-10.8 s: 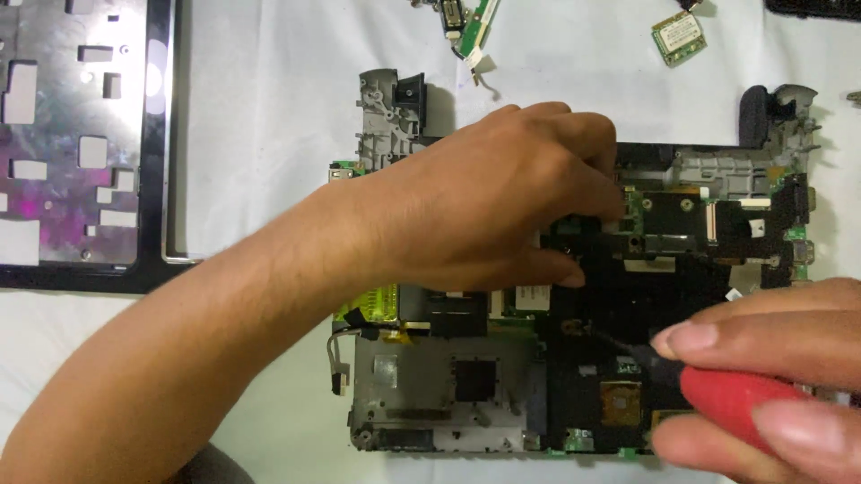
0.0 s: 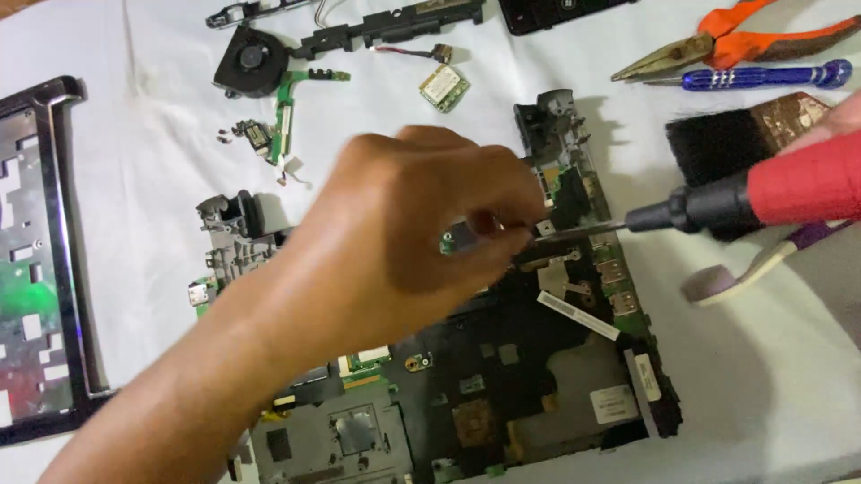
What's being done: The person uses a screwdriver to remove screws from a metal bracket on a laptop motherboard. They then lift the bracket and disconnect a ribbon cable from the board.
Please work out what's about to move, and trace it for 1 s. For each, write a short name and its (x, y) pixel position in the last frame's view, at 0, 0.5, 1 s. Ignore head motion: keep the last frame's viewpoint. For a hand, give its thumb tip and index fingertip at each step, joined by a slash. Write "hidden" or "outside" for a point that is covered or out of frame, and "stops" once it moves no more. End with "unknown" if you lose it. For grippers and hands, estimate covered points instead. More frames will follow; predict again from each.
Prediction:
left hand: (513, 218)/(529, 233) (548, 248)/(626, 154) (573, 232)/(644, 168)

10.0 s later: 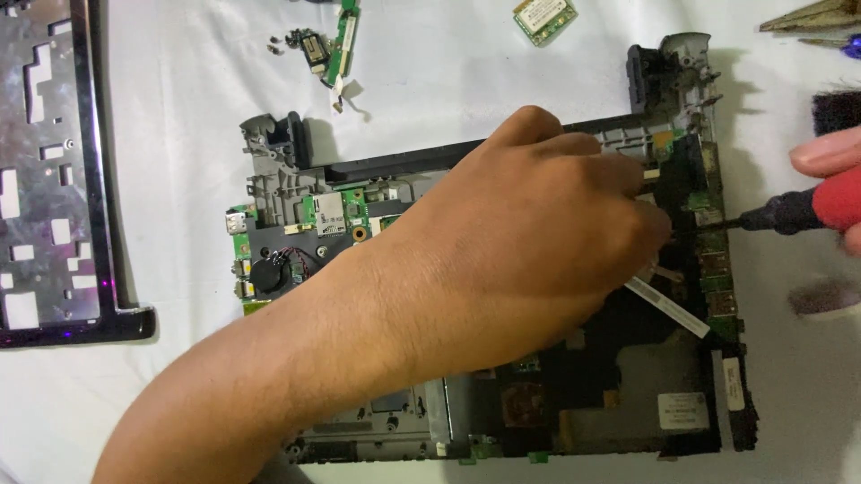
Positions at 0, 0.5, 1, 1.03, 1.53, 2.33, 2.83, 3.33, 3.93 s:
red-handled screwdriver: hidden hidden (835, 208) (835, 208) (849, 199) (838, 197) (832, 221) (817, 226) (813, 214)
left hand: (587, 230)/(585, 262) (607, 243)/(592, 274) (595, 264)/(604, 268) (595, 264)/(606, 267) (604, 291)/(622, 256) (588, 277)/(601, 269) (590, 294)/(600, 276) (591, 278)/(618, 277) (587, 294)/(636, 282)

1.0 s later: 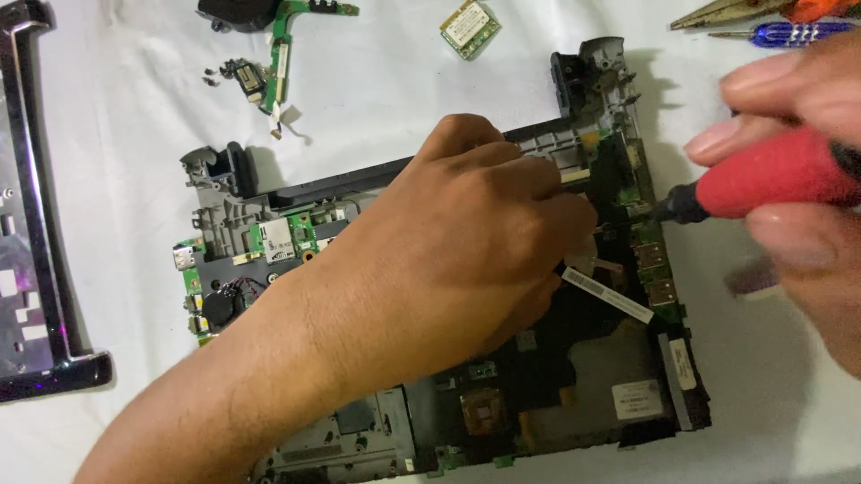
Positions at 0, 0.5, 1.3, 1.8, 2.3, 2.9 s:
red-handled screwdriver: (740, 183) (754, 173) (742, 172) (742, 195) (734, 201) (724, 190)
left hand: (532, 257)/(541, 259) (543, 282)/(551, 247) (528, 270)/(533, 262) (533, 287)/(537, 269) (530, 271)/(554, 267) (530, 287)/(572, 271)
right hand: (768, 214)/(780, 92) (762, 205)/(771, 65) (753, 214)/(795, 80) (717, 260)/(793, 114) (715, 261)/(767, 138) (715, 240)/(762, 129)

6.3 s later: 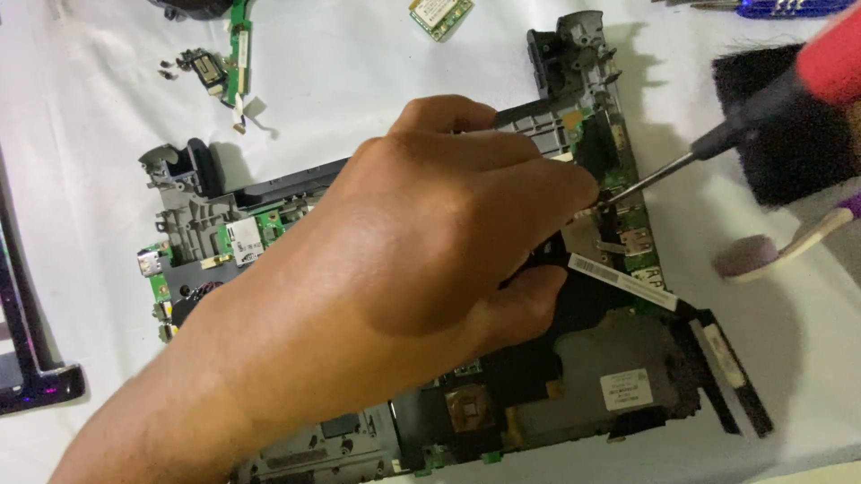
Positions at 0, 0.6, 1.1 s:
left hand: (546, 281)/(532, 242) (540, 258)/(522, 276) (540, 257)/(528, 278)

